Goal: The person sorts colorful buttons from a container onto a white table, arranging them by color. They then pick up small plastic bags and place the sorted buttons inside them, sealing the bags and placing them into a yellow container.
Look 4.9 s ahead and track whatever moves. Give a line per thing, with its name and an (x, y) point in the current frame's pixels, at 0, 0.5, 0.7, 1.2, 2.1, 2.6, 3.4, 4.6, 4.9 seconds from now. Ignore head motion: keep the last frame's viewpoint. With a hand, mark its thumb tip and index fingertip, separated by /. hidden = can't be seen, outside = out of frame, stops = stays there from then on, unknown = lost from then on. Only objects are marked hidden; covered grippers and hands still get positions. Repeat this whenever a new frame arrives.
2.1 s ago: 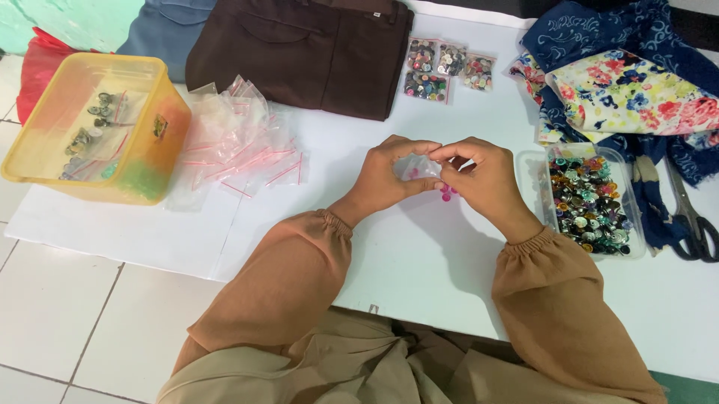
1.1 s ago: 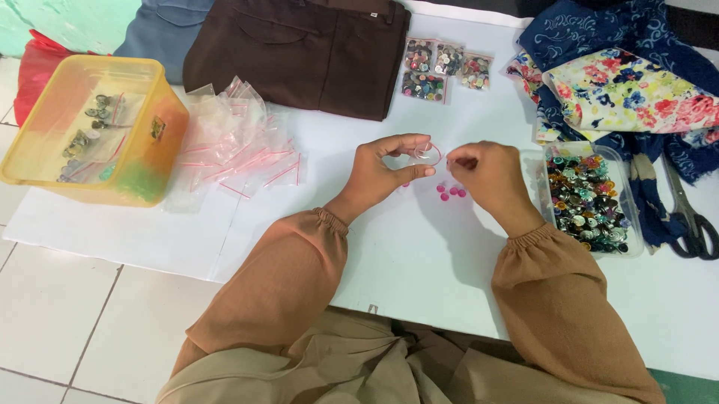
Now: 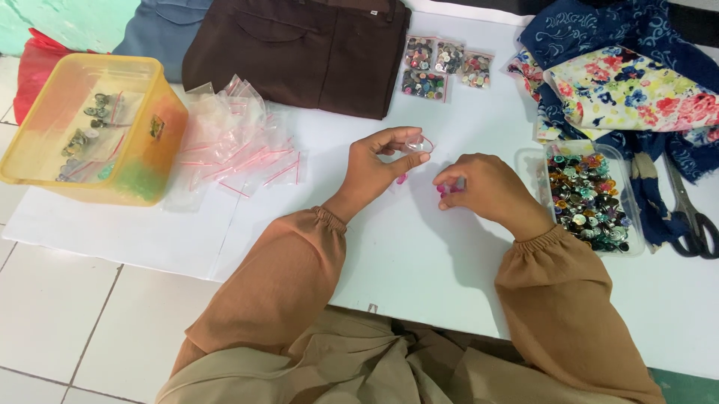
small zip bag with pink buttons: (412, 155) (414, 153) (418, 157) (419, 160) (420, 161) (415, 169) (395, 174) (127, 105) (150, 119)
pair of pink buttons: (443, 191) (442, 173) (452, 141) hidden hidden hidden hidden hidden hidden
pair of pink buttons: (456, 191) (456, 191) (456, 191) (456, 191) (454, 138) hidden hidden hidden hidden
left hand: (427, 158)/(418, 131) (428, 164)/(419, 132) (435, 172)/(427, 136) (437, 175)/(431, 139) (438, 171)/(434, 140) (426, 150)/(433, 137) (393, 186)/(395, 172) (57, 105)/(53, 93) (113, 115)/(125, 111)
right hand: (443, 203)/(436, 187) (440, 180)/(441, 170) (447, 146)/(449, 134) (457, 144)/(454, 139) (452, 144)/(457, 132) (428, 164)/(434, 146) (406, 154)/(412, 141) (146, 89)/(139, 90) (149, 98)/(159, 105)

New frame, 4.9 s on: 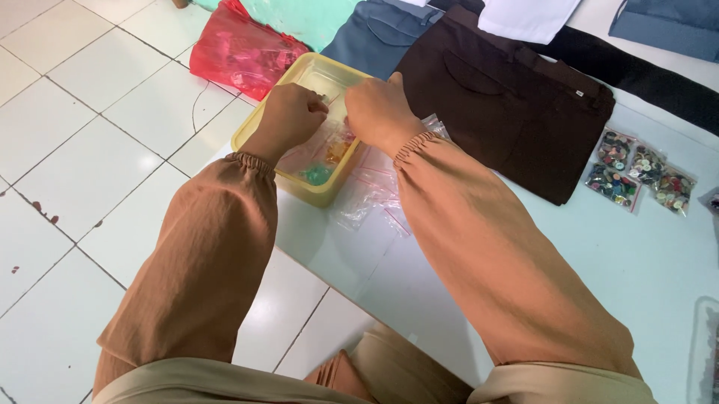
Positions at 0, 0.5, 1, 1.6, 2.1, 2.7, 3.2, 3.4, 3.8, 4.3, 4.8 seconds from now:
left hand: (314, 114)/(324, 114) (445, 130)/(456, 113) (689, 312)/(701, 301) outside outside outside outside outside outside outside outside
right hand: (355, 113)/(359, 121) (455, 201)/(453, 207) outside outside outside outside outside outside outside outside outside

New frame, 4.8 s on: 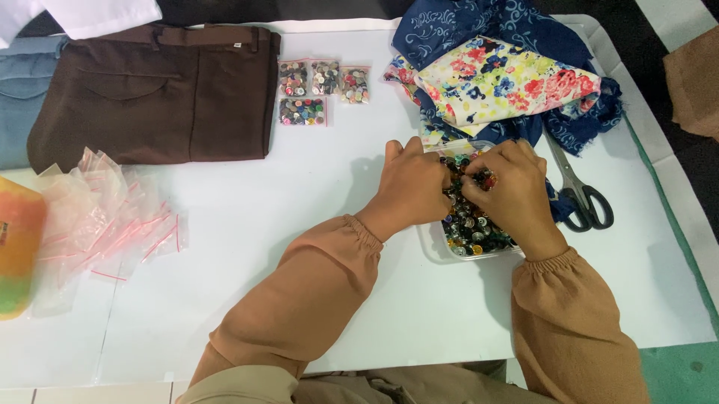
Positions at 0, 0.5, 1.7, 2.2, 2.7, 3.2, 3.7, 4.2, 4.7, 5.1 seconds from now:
left hand: (442, 198)/(442, 194) (448, 216)/(450, 209) (328, 208)/(332, 198) (394, 200)/(399, 186) (446, 172)/(445, 174) (449, 167)/(449, 168) (373, 180)/(367, 173) (325, 215)/(322, 212) (346, 202)/(342, 199) (356, 187)/(356, 186)
right hand: (466, 178)/(471, 175) (467, 178)/(471, 174) (350, 212)/(351, 212) (464, 165)/(465, 157) (464, 175)/(460, 165) (466, 171)/(463, 165) (420, 170)/(420, 168) (358, 213)/(355, 202) (364, 192)/(362, 189) (374, 186)/(375, 180)

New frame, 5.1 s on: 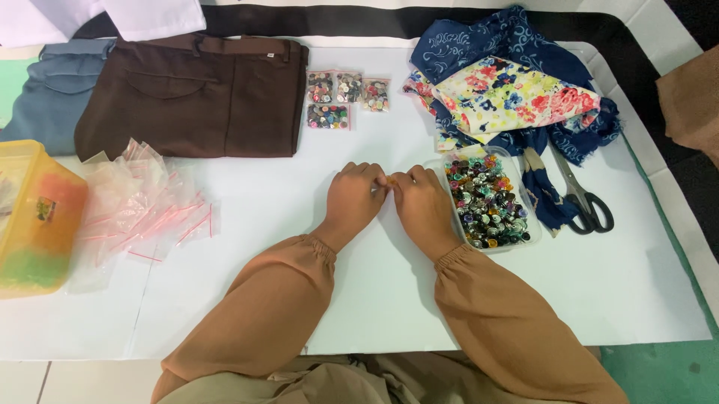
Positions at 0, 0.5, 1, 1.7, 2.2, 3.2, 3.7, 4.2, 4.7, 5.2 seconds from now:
orange button: hidden hidden hidden hidden hidden (494, 160) (382, 186) (385, 189) (388, 192) (391, 195)
left hand: (379, 187)/(380, 186) (374, 187)/(381, 179) (394, 190)/(399, 175) (482, 189)/(487, 180) (496, 185)/(501, 176) (461, 173)/(475, 157) (365, 191)/(369, 168) (373, 200)/(380, 181) (395, 197)/(402, 187) (456, 186)/(458, 181)
right hand: (396, 187)/(397, 181) (392, 187)/(390, 184) (461, 159)/(459, 156) (509, 187)/(507, 180) (516, 171)/(516, 168) (505, 163)/(505, 159) (390, 194)/(386, 191) (392, 200)/(391, 199) (459, 157)/(458, 159) (480, 185)/(478, 178)

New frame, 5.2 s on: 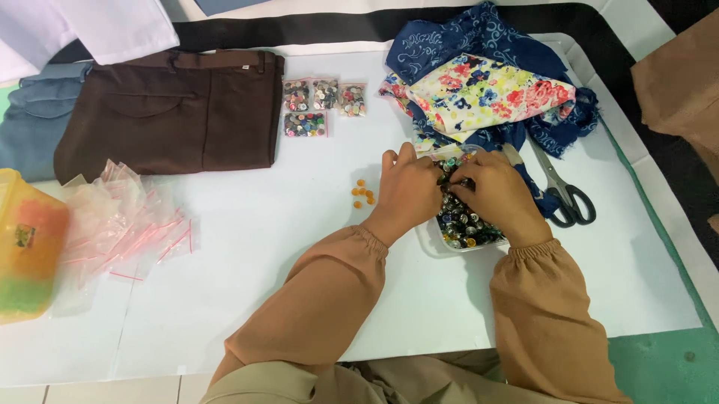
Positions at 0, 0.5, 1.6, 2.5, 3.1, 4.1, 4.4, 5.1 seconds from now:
small clear zip bag: hidden hidden hidden hidden hidden (145, 259) (156, 249) (160, 253)
left hand: (433, 188)/(435, 183) (433, 196)/(435, 193) (446, 235)/(437, 232) (360, 212)/(362, 203) (353, 219)/(349, 208) (138, 277)/(125, 258) (155, 279)/(154, 264) (158, 265)/(155, 263)
right hand: (457, 185)/(454, 179) (465, 194)/(464, 185) (461, 240)/(458, 238) (387, 209)/(387, 203) (369, 211)/(371, 207) (170, 262)/(161, 250) (185, 247)/(170, 243) (175, 256)/(173, 257)

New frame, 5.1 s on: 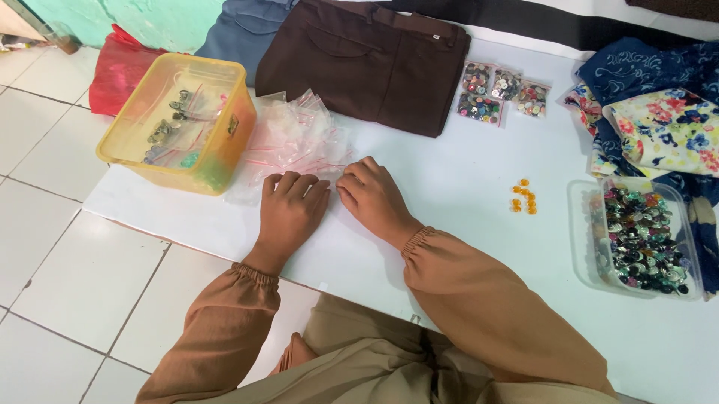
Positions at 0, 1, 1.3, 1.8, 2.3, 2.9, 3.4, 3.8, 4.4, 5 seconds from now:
small clear zip bag: (333, 180) (488, 166) (518, 167) (511, 169) (494, 164) (501, 168) (499, 165) (497, 168) stops
pair of orange buttons: (520, 190) (520, 190) (520, 190) (520, 190) (520, 190) (520, 190) (520, 190) (520, 190) (521, 193) (525, 147)
left hand: (325, 190)/(324, 187) (481, 164)/(479, 164) (521, 173)/(518, 165) (518, 186)/(518, 149) (512, 179)/(504, 147) (513, 183)/(504, 152) (513, 180)/(500, 150) (516, 185)/(503, 154) (515, 177)/(501, 148) (516, 179)/(502, 150)
right hand: (342, 187)/(342, 187) (501, 165)/(502, 166) (528, 163)/(520, 161) (523, 179)/(514, 170) (535, 155)/(526, 154) (519, 186)/(510, 187) (517, 172)/(518, 169) (514, 161)/(513, 153) (528, 189)/(522, 191) (526, 153)/(528, 142)

